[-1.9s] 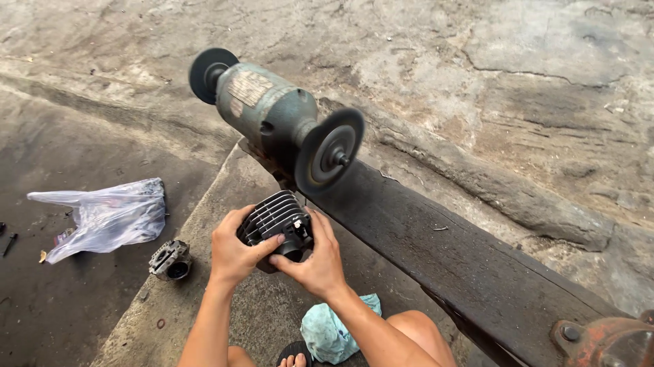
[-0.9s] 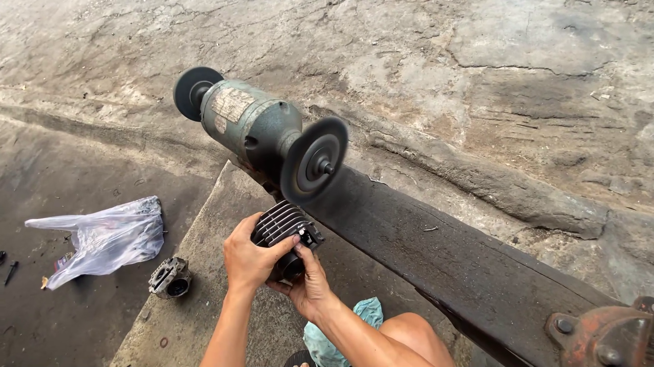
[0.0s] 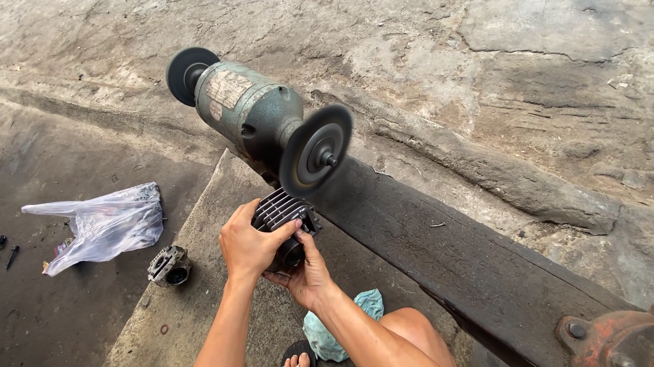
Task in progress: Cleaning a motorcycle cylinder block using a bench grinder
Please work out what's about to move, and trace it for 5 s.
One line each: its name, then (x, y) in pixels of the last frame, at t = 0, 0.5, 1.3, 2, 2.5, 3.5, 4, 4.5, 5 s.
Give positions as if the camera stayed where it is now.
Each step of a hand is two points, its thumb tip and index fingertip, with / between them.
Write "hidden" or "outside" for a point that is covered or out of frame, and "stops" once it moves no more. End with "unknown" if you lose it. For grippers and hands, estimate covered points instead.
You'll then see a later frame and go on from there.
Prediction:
right hand: (298, 232)/(277, 235) (292, 222)/(279, 233) (288, 217)/(275, 231) (287, 217)/(273, 232) (288, 229)/(281, 237) (297, 227)/(279, 242) (293, 220)/(275, 237) (297, 217)/(277, 237) (300, 218)/(279, 238)

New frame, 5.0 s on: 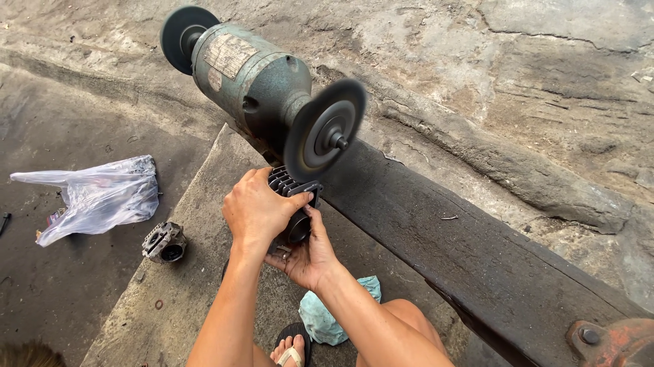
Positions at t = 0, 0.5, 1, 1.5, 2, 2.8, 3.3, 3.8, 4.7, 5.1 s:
left hand: (310, 201)/(272, 174) (292, 212)/(254, 181) (303, 198)/(267, 174) (309, 197)/(274, 172) (297, 214)/(260, 193) (303, 198)/(263, 179) (302, 201)/(266, 181) (297, 206)/(264, 188) (300, 205)/(267, 186) (301, 205)/(266, 183)
right hand: (307, 202)/(283, 221) (304, 198)/(278, 218) (312, 193)/(282, 213) (318, 194)/(284, 214) (309, 218)/(276, 228) (310, 194)/(281, 218) (311, 207)/(277, 221) stops

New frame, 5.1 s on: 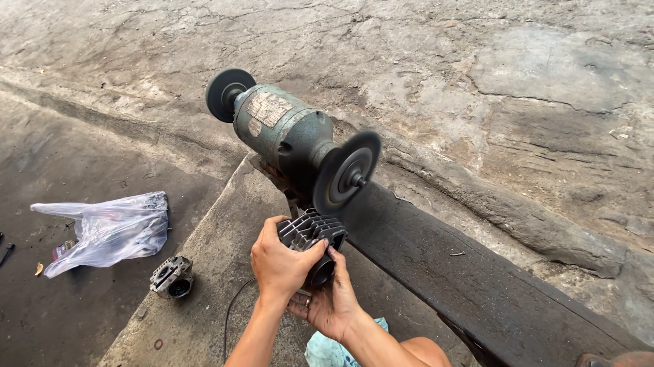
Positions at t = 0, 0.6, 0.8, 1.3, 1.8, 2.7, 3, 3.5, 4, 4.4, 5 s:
black finned motorcycle cylinder block: (312, 243) (314, 243) (305, 248) (318, 246) (308, 252) (322, 242) (325, 241) (324, 242) (315, 246) (328, 239) (325, 239)
left hand: (320, 243)/(287, 221) (323, 243)/(291, 224) (315, 252)/(281, 230) (326, 245)/(294, 221) (312, 256)/(284, 232) (333, 245)/(301, 222) (336, 244)/(304, 223) (334, 245)/(304, 221) (322, 256)/(294, 227) (339, 239)/(305, 221) (335, 237)/(304, 220)
right hand: (330, 248)/(293, 262) (333, 248)/(294, 265) (326, 255)/(288, 270) (336, 250)/(299, 265) (327, 259)/(296, 270) (328, 260)/(330, 242) (333, 259)/(333, 240) (333, 260)/(334, 238) (322, 272)/(334, 236) (340, 254)/(342, 234) (336, 252)/(342, 234)

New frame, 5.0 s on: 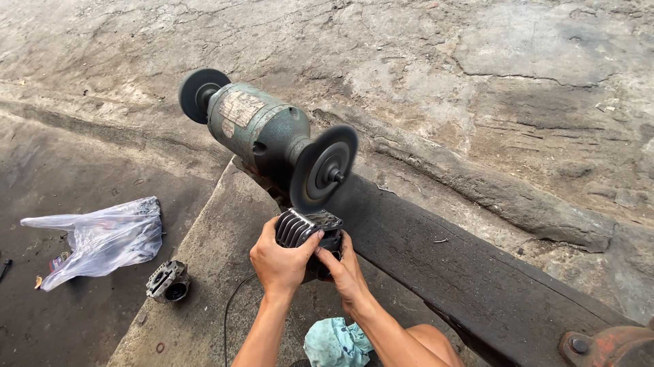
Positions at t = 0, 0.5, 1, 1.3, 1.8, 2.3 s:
black finned motorcycle cylinder block: (309, 236) (305, 234) (305, 234) (303, 234) (295, 231) (297, 230)
left hand: (318, 233)/(286, 218) (314, 231)/(279, 216) (315, 230)/(281, 215) (313, 230)/(281, 214) (304, 236)/(271, 213) (310, 231)/(275, 212)
right hand: (319, 248)/(327, 229) (316, 247)/(323, 227) (316, 246)/(324, 226) (312, 247)/(322, 226) (308, 246)/(313, 223) (300, 242)/(318, 223)

